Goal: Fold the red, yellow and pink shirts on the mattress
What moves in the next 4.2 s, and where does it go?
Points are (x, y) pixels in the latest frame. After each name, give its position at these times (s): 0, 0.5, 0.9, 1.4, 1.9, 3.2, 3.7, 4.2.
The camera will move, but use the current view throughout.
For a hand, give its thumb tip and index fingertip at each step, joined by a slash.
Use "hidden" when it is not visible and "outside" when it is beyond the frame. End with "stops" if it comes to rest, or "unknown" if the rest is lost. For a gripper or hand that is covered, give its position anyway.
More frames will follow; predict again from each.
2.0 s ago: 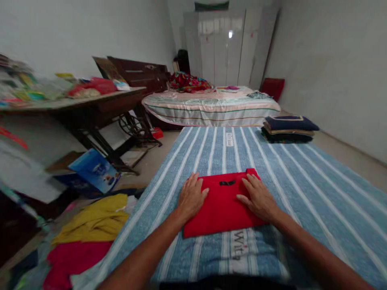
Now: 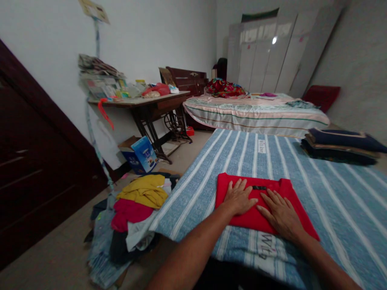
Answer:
red shirt: (260, 205) (260, 205) (260, 205) (260, 205) (260, 205) (254, 191) (257, 184) (301, 160)
right hand: (260, 208)/(262, 195) (261, 208)/(262, 195) (261, 208)/(262, 195) (261, 208)/(262, 195) (255, 201)/(258, 189) (288, 195)/(294, 198) (282, 188)/(283, 190) (338, 159)/(332, 159)

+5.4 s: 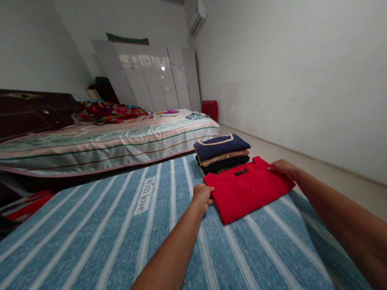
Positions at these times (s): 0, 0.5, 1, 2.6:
red shirt: (248, 188) (248, 187) (250, 188) (256, 191)
left hand: (215, 189)/(213, 185) (216, 189)/(216, 185) (216, 189)/(217, 183) (207, 240)/(207, 231)

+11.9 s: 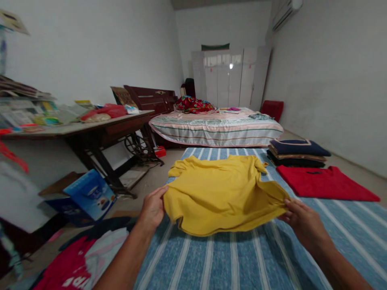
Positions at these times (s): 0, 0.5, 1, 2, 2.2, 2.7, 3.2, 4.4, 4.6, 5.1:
yellow shirt: (221, 193) (225, 208) (224, 205) (224, 211) (225, 212) (225, 212) (227, 212) stops
left hand: (173, 191)/(173, 191) (184, 227)/(182, 222) (154, 222)/(154, 213) unknown
right hand: (280, 203)/(279, 204) (291, 230)/(295, 231) (303, 252)/(306, 232) (312, 274)/(309, 248) (311, 269)/(309, 244) (307, 252)/(306, 232) (274, 286)/(262, 277) (253, 266)/(241, 257) (246, 277)/(234, 268) (244, 272)/(232, 270)

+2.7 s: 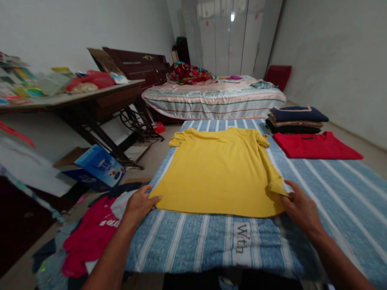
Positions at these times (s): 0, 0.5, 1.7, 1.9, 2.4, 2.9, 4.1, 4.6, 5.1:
left hand: (161, 196)/(155, 190) (200, 218)/(207, 212) (198, 207)/(206, 199) (200, 204)/(206, 198) (199, 204)/(205, 200) (199, 204)/(205, 200) (199, 213)/(202, 214) (201, 214)/(201, 220) (199, 210)/(199, 219)
right hand: (283, 195)/(285, 182) (254, 214)/(246, 211) (240, 205)/(231, 200) (234, 211)/(225, 207) (233, 209)/(223, 208) (227, 209)/(223, 209) (230, 212)/(224, 208) (230, 216)/(226, 221) (224, 217)/(225, 219)

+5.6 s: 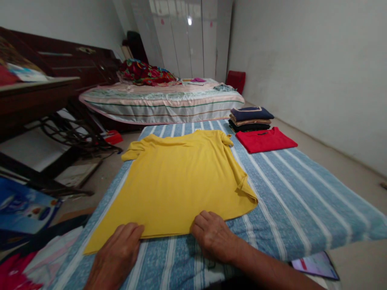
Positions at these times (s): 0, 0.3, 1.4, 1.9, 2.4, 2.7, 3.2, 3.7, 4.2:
yellow shirt: (178, 182) (177, 184) (178, 182) (176, 179) (178, 178) (172, 179) (174, 179) (180, 177) (182, 169)
right hand: (195, 236)/(196, 237) (195, 237)/(197, 238) (198, 240)/(199, 234) (197, 235)/(200, 234) (213, 213)/(213, 214) (244, 184)/(246, 178) (258, 188)/(252, 181) (266, 189)/(262, 182) (248, 169)/(248, 170)

